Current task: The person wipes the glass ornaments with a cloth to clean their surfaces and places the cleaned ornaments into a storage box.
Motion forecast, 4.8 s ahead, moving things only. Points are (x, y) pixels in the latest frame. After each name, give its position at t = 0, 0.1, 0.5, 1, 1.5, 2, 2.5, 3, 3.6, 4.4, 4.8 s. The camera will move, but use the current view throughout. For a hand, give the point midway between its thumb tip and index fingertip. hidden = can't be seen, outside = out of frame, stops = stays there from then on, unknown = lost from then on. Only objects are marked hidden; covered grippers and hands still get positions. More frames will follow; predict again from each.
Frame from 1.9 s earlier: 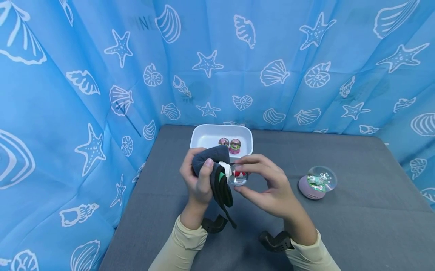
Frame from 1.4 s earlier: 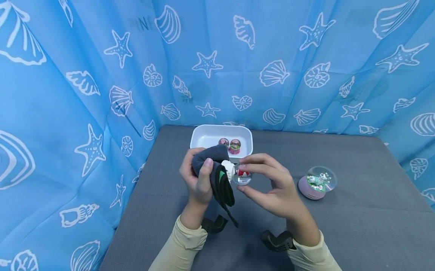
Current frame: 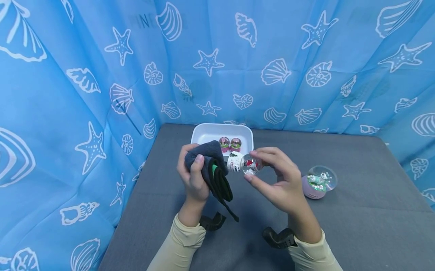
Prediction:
dark gray and green cloth: (212, 166) (211, 165) (203, 163) (201, 162) (198, 163) stops
small snow globe with white base: (245, 163) (245, 163) (244, 157) (235, 152) (224, 147) (218, 144) (212, 143) stops
left hand: (207, 153) (205, 152) (198, 150) (195, 150) (192, 150) (189, 150) (188, 149) (188, 149) (188, 149) (190, 148) (192, 148)
right hand: (254, 166) (254, 165) (253, 159) (243, 151) (231, 146) (222, 142) (216, 142) stops

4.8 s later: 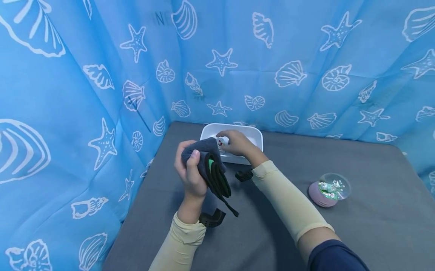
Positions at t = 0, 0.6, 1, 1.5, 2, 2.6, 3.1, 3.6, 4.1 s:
dark gray and green cloth: (209, 162) (209, 163) (212, 164) (214, 165) (215, 165) (217, 165) (218, 165) stops
left hand: (204, 150) (204, 150) (207, 150) (210, 150) (210, 150) (212, 150) (214, 150) stops
right hand: (223, 142) (239, 136) (252, 141) (272, 156) (293, 165) (327, 169) (339, 175) (340, 179) (339, 181)

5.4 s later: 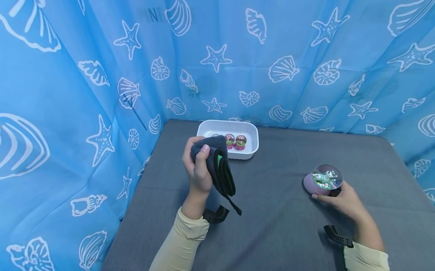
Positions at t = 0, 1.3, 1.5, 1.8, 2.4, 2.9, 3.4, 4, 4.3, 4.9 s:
dark gray and green cloth: (217, 160) (218, 160) (219, 160) (220, 160) (222, 161) (224, 163) (225, 163) (224, 164) (223, 164) (224, 160)
large snow globe with pink base: (323, 181) (321, 173) (322, 171) (324, 168) (315, 164) (296, 161) (278, 158) (264, 162) (257, 162) (246, 158)
left hand: (212, 145) (214, 144) (215, 144) (216, 145) (219, 145) (221, 146) (222, 146) (223, 147) (222, 147) (223, 142)
right hand: (325, 186) (320, 181) (324, 177) (326, 176) (320, 171) (308, 167) (292, 164) (276, 166) (270, 166) (257, 163)

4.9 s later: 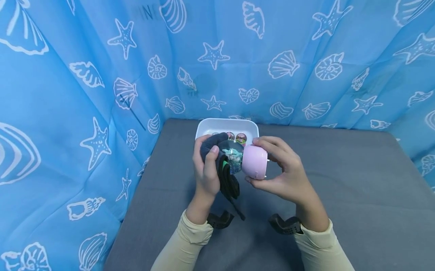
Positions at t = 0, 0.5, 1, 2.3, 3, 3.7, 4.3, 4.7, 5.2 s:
dark gray and green cloth: (222, 161) (225, 163) (222, 165) (222, 166) (222, 165) (220, 163) (231, 182) (230, 173) (223, 163)
large snow globe with pink base: (243, 160) (243, 163) (246, 164) (243, 165) (242, 165) (240, 164) (253, 176) (251, 169) (245, 161)
left hand: (220, 142) (222, 144) (225, 151) (220, 147) (221, 149) (223, 145) (243, 155) (241, 154) (226, 149)
right hand: (256, 163) (254, 164) (257, 161) (260, 164) (255, 161) (256, 168) (260, 175) (261, 166) (260, 157)

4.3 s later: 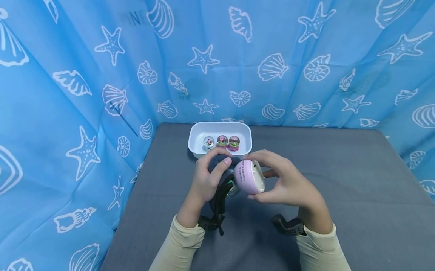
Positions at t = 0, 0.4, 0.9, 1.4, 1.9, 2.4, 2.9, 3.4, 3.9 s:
dark gray and green cloth: (222, 185) (221, 177) (213, 167) (211, 164) (215, 156) (218, 157) stops
large snow globe with pink base: (243, 178) (242, 172) (236, 164) (236, 160) (242, 154) (239, 156) (240, 160) (241, 157) (239, 156)
left hand: (234, 158) (231, 158) (216, 153) (204, 159) (219, 150) stops
right hand: (251, 178) (252, 169) (250, 159) (252, 154) (259, 149) (255, 154) (253, 163) (257, 156) (255, 155)

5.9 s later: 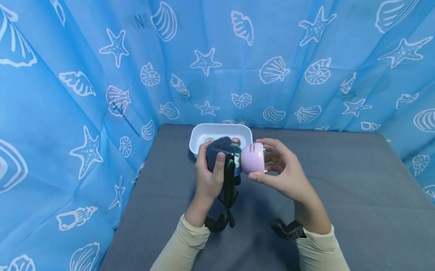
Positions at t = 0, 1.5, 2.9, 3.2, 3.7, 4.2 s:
dark gray and green cloth: (225, 162) (223, 164) (222, 168) (229, 172) stops
large snow globe with pink base: (244, 159) (246, 166) (247, 168) stops
left hand: (225, 148) (224, 149) (222, 151) (233, 153) (240, 155) (234, 152)
right hand: (259, 158) (252, 169) (247, 170) (242, 171) (241, 170) (244, 168)

